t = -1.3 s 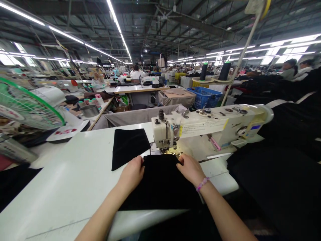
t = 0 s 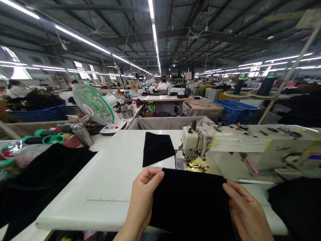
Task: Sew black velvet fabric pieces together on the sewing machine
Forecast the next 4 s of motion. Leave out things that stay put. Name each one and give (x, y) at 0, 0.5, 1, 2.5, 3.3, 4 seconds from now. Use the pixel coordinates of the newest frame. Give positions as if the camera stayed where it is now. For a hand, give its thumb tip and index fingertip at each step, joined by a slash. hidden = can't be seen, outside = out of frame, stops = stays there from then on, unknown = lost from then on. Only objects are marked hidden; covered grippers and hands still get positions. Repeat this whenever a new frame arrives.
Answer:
black velvet fabric piece: (191, 203) (195, 198) (181, 193) (178, 178) (173, 149) (166, 145)
left hand: (166, 173)/(162, 173) (157, 169)/(152, 173) (155, 157)/(147, 159) (196, 213)/(204, 214) (188, 171)/(193, 171) (176, 158)/(177, 151)
right hand: (225, 185)/(225, 181) (224, 180)/(224, 181) (216, 193)/(218, 189) (209, 214)/(197, 208) (194, 170)/(191, 171) (307, 213)/(311, 220)

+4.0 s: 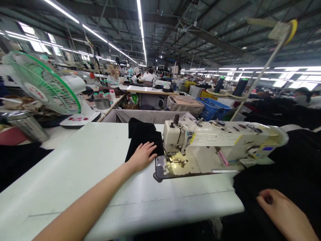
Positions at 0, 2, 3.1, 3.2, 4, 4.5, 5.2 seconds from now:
black velvet fabric piece: (273, 194) (170, 213) (163, 200) (163, 200) (167, 205) (169, 202) (145, 202)
left hand: (156, 155)/(157, 147) (134, 202)/(133, 197) (141, 171)/(140, 170) (140, 170)/(139, 170) (140, 172)/(136, 171) (137, 173)/(128, 167) (164, 167)/(164, 167)
right hand: (258, 195)/(260, 200) (207, 206)/(205, 217) (191, 176)/(190, 172) (194, 175)/(193, 170) (201, 181)/(199, 176) (200, 177)/(201, 178) unknown

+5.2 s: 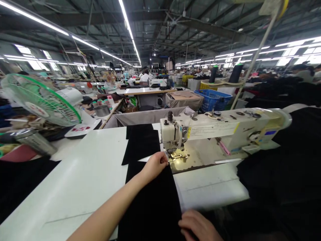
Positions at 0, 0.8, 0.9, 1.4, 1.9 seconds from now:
black velvet fabric piece: (149, 199) (152, 191) (152, 192) (150, 174) (148, 148)
left hand: (165, 164)/(165, 164) (167, 153)/(166, 150) (166, 154)/(166, 148) (168, 202)/(178, 194) (169, 172)/(173, 168)

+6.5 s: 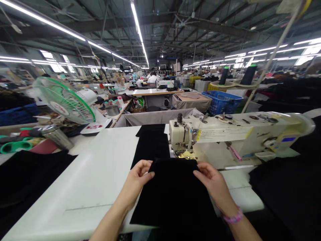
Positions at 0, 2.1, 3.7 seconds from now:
black velvet fabric piece: (173, 194) (151, 192) (162, 171)
left hand: (154, 171)/(152, 169) (140, 154)/(132, 153) (176, 200)/(188, 196)
right hand: (194, 169)/(195, 169) (195, 204)/(197, 190) (192, 196)/(181, 190)

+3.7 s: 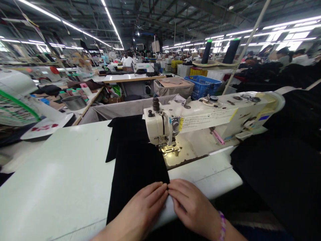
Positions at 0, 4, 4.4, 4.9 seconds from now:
black velvet fabric piece: (139, 175) (125, 143) stops
black velvet fabric piece: hidden (159, 216) (155, 187) (152, 204)
left hand: (159, 207)/(173, 198) (128, 213)/(122, 227) (133, 168)/(133, 168) (118, 187)/(120, 182)
right hand: (177, 198)/(164, 195) (195, 208)/(195, 216) (174, 163)/(176, 163) (178, 171)/(175, 162)

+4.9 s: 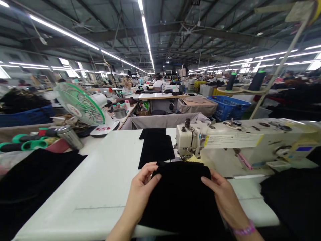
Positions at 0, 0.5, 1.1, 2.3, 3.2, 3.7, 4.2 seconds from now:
black velvet fabric piece: (181, 197) (186, 203) (188, 206) (184, 200) (168, 197) (169, 192) (167, 179)
left hand: (159, 175)/(159, 173) (157, 176)/(156, 174) (158, 177)/(156, 175) (150, 166)/(139, 174) (180, 162)/(180, 161) (180, 159)/(180, 156) (186, 217)/(196, 214)
right hand: (203, 177)/(200, 171) (223, 181)/(215, 176) (224, 182)/(218, 178) (217, 179)/(220, 177) (206, 226)/(196, 226) (204, 221)/(194, 217) (204, 215)/(191, 207)

